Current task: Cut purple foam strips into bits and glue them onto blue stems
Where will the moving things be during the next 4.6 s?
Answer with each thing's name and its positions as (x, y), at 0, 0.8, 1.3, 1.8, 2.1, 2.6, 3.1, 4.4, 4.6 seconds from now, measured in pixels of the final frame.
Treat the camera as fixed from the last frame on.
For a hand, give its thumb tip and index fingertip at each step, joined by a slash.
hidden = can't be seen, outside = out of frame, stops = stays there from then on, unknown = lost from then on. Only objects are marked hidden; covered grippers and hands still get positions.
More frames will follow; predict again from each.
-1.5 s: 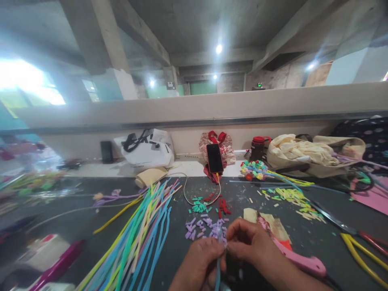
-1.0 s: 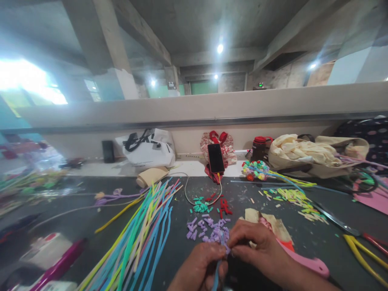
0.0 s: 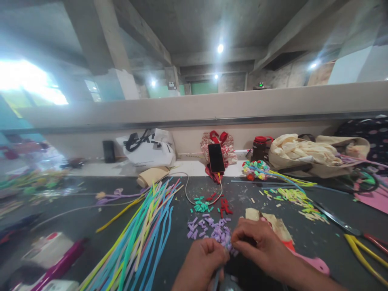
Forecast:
blue stem with purple bud: (218, 270) (219, 271) (218, 270) (226, 261) (226, 261) (227, 261) (227, 262) (226, 262) (221, 261)
left hand: (228, 253)/(226, 263) (232, 254)/(224, 261) (231, 253)/(225, 260) (236, 252)/(230, 262) (237, 251)/(229, 261) (236, 252)/(229, 262) (235, 252)/(228, 262) (232, 255)/(230, 266) (229, 247)/(230, 264)
right hand: (236, 244)/(236, 252) (238, 246)/(237, 251) (237, 233)/(235, 238) (234, 257)/(227, 243) (236, 256)/(228, 245) (237, 254)/(231, 248) (233, 259)/(225, 239) (239, 249)/(234, 246) (246, 219)/(236, 215)

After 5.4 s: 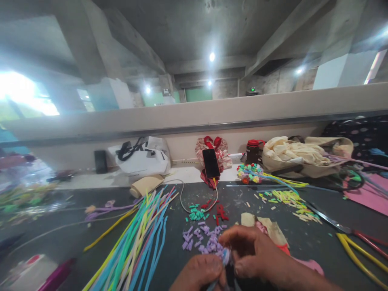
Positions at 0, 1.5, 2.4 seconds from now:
blue stem with purple bud: (218, 275) (243, 271) (223, 251)
pink hot glue gun: (281, 254) (275, 256) (293, 229)
left hand: (223, 264)/outside (256, 241)/(259, 250) (229, 227)/(232, 235)
right hand: (236, 282)/(221, 247) (299, 272)/(282, 257) (299, 252)/(282, 242)

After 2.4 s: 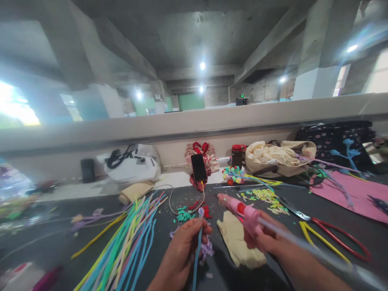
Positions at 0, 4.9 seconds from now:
blue stem with purple bud: (199, 241) (184, 255)
left hand: (205, 221)/(208, 228) (191, 227)/(195, 233)

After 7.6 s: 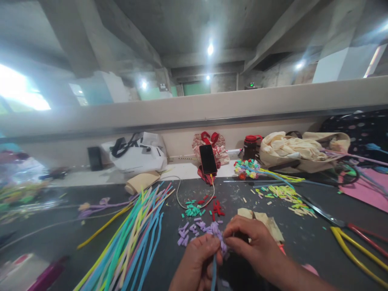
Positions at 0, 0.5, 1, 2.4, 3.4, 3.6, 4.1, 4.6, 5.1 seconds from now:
blue stem with purple bud: (215, 260) (216, 263) (216, 272) (216, 274) (209, 254) (210, 256) (215, 259) (215, 258) (226, 267)
left hand: (220, 238)/(219, 257) (222, 242)/(222, 259) (226, 255)/(230, 271) (228, 258)/(230, 276) (216, 232)/(218, 243) (219, 236)/(217, 246) (224, 244)/(219, 251) (223, 242)/(220, 253) (231, 256)/(227, 269)
right hand: (227, 241)/(226, 244) (231, 240)/(229, 247) (235, 237)/(236, 243) (238, 237)/(231, 245) (233, 223)/(245, 233) (233, 216)/(244, 229) (230, 226)/(234, 238) (232, 219)/(227, 227) (237, 270)/(224, 242)

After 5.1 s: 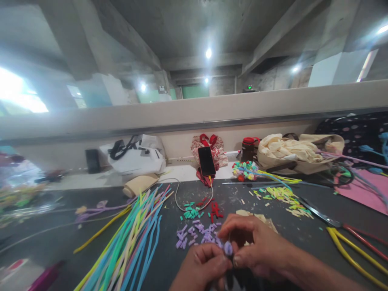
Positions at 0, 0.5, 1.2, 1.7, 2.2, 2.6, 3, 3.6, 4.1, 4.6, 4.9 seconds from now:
blue stem with purple bud: (223, 268) (223, 271) (219, 267) (221, 267) (221, 271) (219, 266) (215, 262) (218, 265) (218, 265) (218, 264) (212, 257)
left hand: (228, 257)/(225, 271) (229, 260)/(227, 273) (225, 255)/(227, 269) (225, 255)/(226, 275) (230, 258)/(228, 274) (225, 255)/(224, 265) (221, 256)/(218, 258) (227, 258)/(220, 267) (229, 257)/(221, 267) (224, 254)/(220, 264) (217, 243)/(220, 257)
right hand: (234, 272)/(221, 243) (232, 261)/(223, 252) (233, 223)/(226, 227) (230, 262)/(222, 243) (232, 257)/(228, 255) (233, 220)/(224, 225) (228, 235)/(228, 231) (227, 255)/(220, 247) (230, 254)/(222, 248) (230, 260)/(219, 234) (232, 216)/(233, 223)

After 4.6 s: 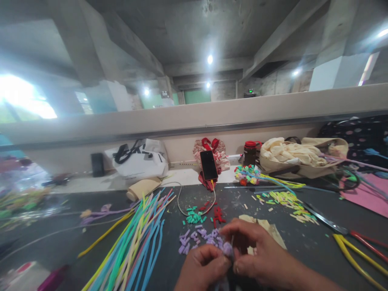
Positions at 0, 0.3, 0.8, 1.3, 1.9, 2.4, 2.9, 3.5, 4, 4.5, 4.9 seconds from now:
blue stem with purple bud: (222, 270) (216, 263) (215, 264) (212, 266) (221, 263) (225, 270) (223, 264) (224, 265) (224, 256) (222, 261) (225, 264)
left hand: (228, 260)/(224, 270) (221, 248)/(224, 263) (220, 247)/(224, 263) (218, 255)/(216, 260) (220, 249)/(219, 254) (222, 260)/(218, 259) (218, 259)/(215, 252) (226, 259)/(221, 262) (228, 258)/(219, 254) (221, 253)/(220, 252) (224, 253)/(224, 260)
right hand: (234, 266)/(223, 239) (235, 221)/(237, 228) (232, 232)/(239, 238) (239, 213)/(238, 221) (222, 260)/(223, 259) (222, 273)/(224, 268) (225, 270)/(223, 275) (220, 269)/(226, 280) (221, 265)/(225, 269) (222, 268)/(220, 273) (220, 269)/(219, 274)

